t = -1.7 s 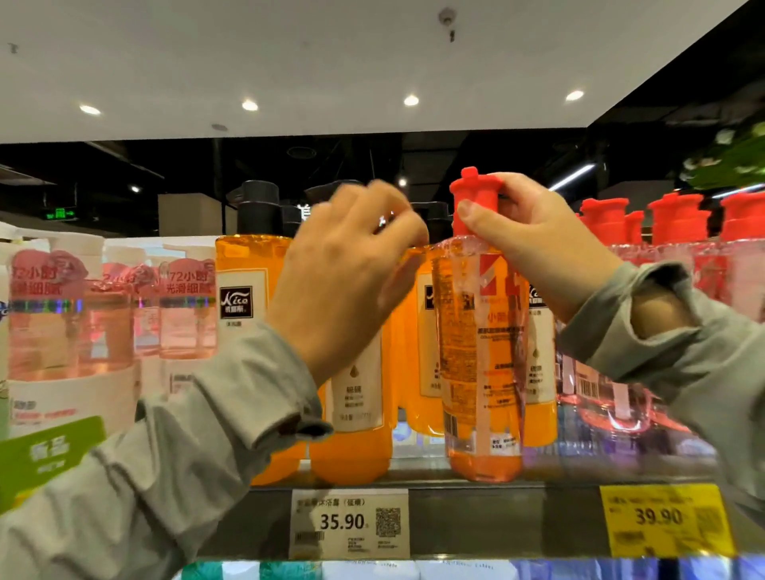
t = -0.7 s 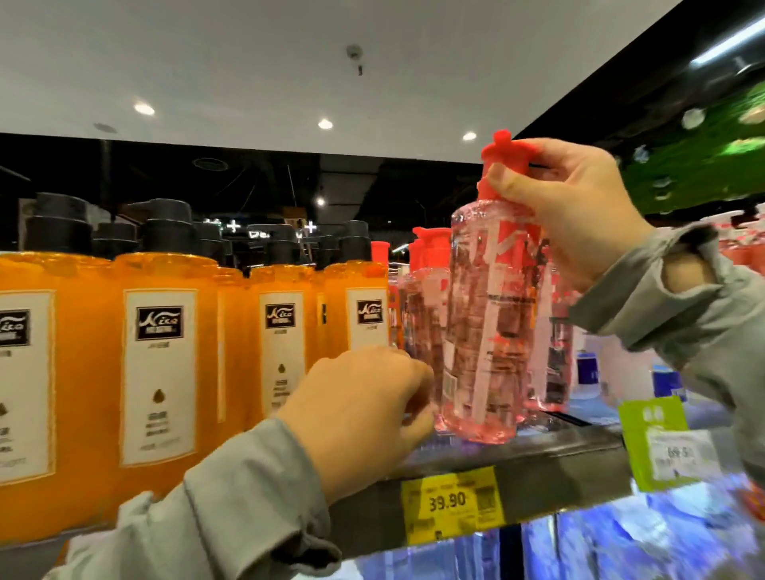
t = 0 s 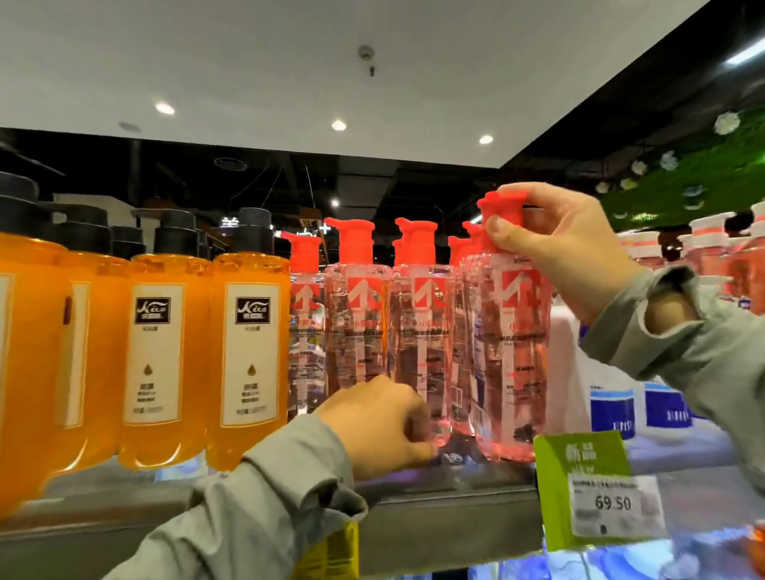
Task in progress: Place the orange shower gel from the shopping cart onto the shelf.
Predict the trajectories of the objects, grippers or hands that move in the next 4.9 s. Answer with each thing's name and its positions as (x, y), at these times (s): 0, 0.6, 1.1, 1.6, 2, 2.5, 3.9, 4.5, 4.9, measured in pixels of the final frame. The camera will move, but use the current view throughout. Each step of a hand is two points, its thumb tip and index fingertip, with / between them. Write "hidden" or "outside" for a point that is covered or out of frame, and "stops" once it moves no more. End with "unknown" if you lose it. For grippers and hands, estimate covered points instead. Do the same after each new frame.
left hand: (439, 442)/(423, 442) (448, 431)/(427, 449) (449, 433)/(425, 454) (446, 427)/(422, 449) (419, 412)/(391, 423) (294, 442)/(274, 446) outside outside (162, 432)/(194, 386)
right hand: (489, 219)/(493, 189) (500, 221)/(489, 208) (508, 222)/(495, 213) (515, 217)/(511, 200) (485, 295)/(527, 221) (361, 423)/(367, 371) outside/(31, 365) outside/(84, 346) (216, 386)/(264, 327)

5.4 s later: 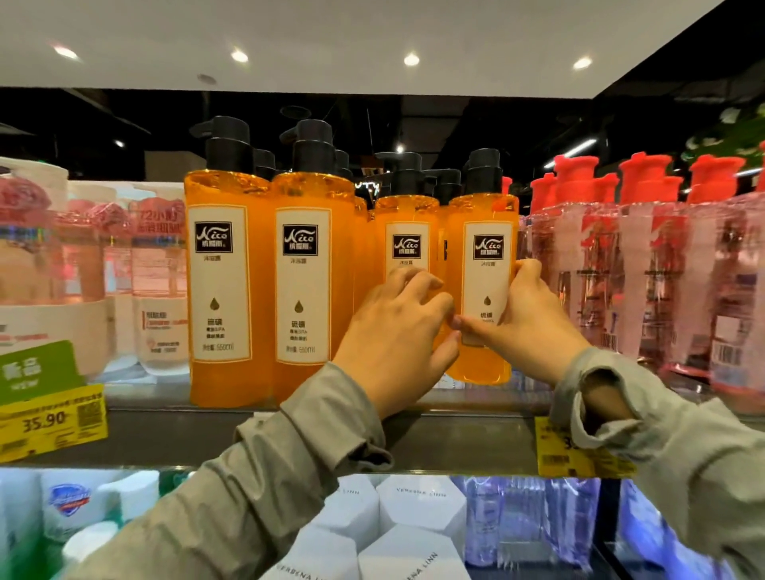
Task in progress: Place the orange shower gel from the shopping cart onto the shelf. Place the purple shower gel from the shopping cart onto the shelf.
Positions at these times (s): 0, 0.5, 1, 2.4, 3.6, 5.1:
orange shower gel bottle with black pump: (483, 275) (483, 273) (513, 272) hidden hidden hidden
left hand: (461, 326)/(447, 312) (458, 327)/(452, 304) (464, 356)/(448, 344) unknown
right hand: (448, 317)/(499, 272) (452, 336)/(497, 286) (476, 363)/(468, 340) unknown

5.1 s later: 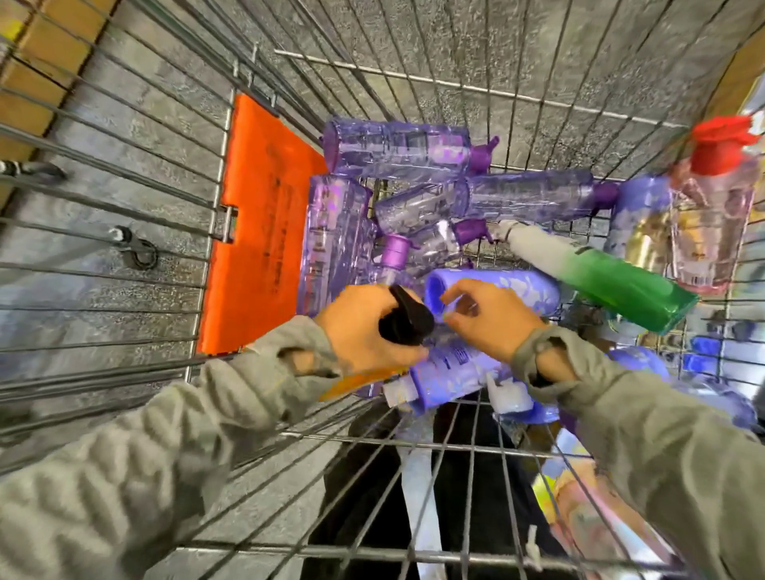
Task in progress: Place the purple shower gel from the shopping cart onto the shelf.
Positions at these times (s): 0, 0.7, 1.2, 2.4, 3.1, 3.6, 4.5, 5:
orange shower gel bottle with black pump: (365, 368) (330, 301) (331, 270) (167, 258) hidden hidden hidden hidden
clear purple shower gel bottle with purple pump: hidden hidden (377, 356) (626, 294) hidden hidden hidden hidden
left hand: (435, 357)/(432, 329) (391, 247)/(375, 230) (368, 215)/(355, 193) unknown

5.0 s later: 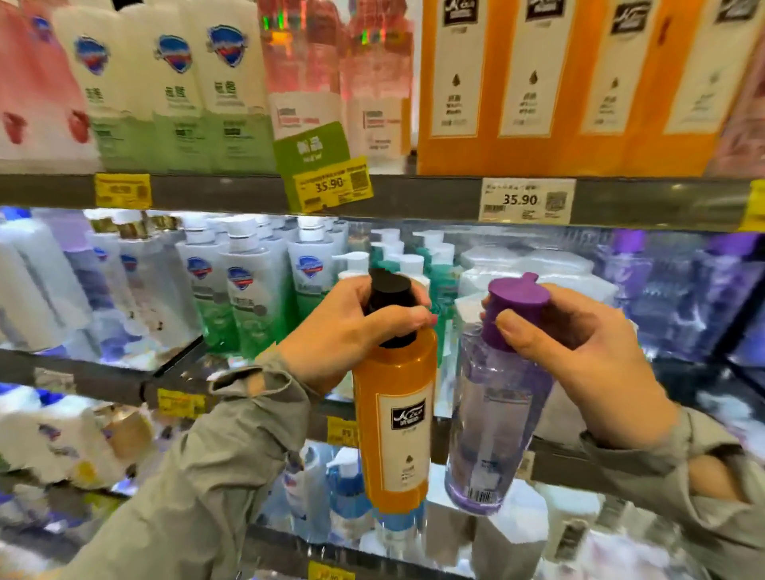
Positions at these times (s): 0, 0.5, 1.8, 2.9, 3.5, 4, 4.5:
orange shower gel bottle with black pump: (394, 404) (460, 380) (704, 71) (644, 76) (643, 69) (620, 76) (601, 76)
clear purple shower gel bottle with purple pump: (497, 404) (570, 401) outside outside outside outside outside
left hand: (433, 311)/(440, 310) (518, 250)/(527, 283) outside outside outside outside outside
right hand: (521, 321)/(494, 278) (625, 295)/(606, 254) outside outside outside outside outside

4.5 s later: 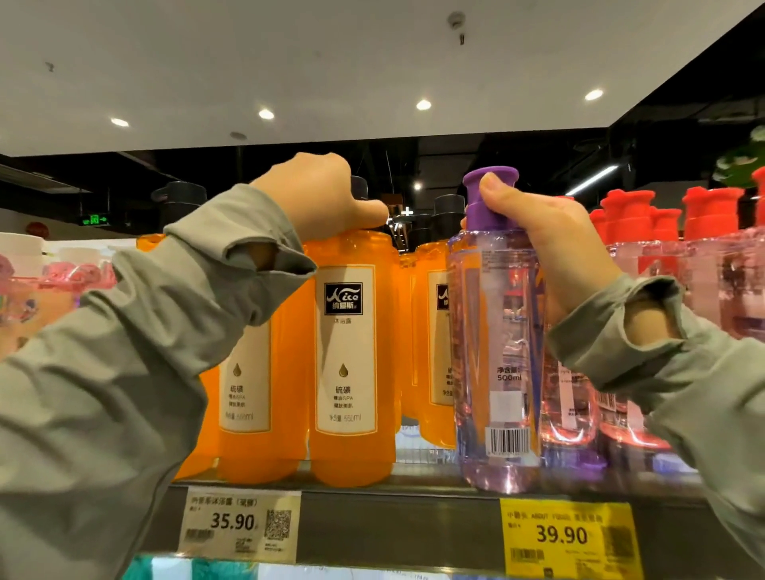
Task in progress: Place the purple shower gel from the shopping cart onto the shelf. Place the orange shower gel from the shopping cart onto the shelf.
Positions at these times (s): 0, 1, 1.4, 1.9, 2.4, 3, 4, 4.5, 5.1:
clear purple shower gel bottle with purple pump: (496, 344) (499, 345) (497, 341) (492, 341) (488, 340) (488, 338) (472, 343) (478, 336) (573, 320)
left hand: (386, 202)/(348, 204) (413, 308)/(401, 291) (414, 314)/(399, 295) (417, 319)/(399, 299) (434, 333)/(406, 311) (427, 338)/(404, 319) (427, 357)/(411, 319) (423, 397)/(410, 347) (416, 425)/(402, 366)
right hand: (481, 182)/(466, 213) (454, 307)/(529, 218) (512, 295)/(482, 268) (475, 352)/(514, 273) (487, 347)/(489, 286) (521, 344)/(495, 297) (473, 380)/(472, 324) (480, 380)/(474, 334) (584, 382)/(543, 345)

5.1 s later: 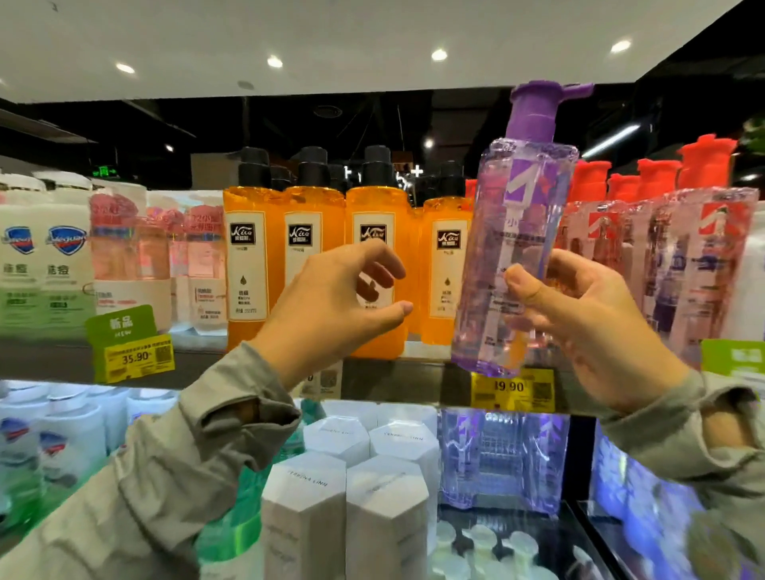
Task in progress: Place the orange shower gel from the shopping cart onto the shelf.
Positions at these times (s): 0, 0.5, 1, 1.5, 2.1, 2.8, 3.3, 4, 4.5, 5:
clear purple shower gel bottle with purple pump: (514, 245) (574, 423) outside outside (571, 532) (515, 480) (521, 474) (507, 456) (503, 450) (537, 461)
left hand: (419, 304)/(411, 273) (460, 474)/(448, 432) outside outside outside/(535, 574) outside/(526, 564) outside/(520, 576) (496, 577)/(487, 575) outside (510, 570)/(498, 554)
right hand: (512, 277)/(499, 264) (587, 534)/(565, 432) outside outside outside/(564, 522) (515, 515)/(522, 482) (507, 563)/outside (514, 531)/(503, 539) (503, 513)/(495, 520) (521, 570)/(510, 547)

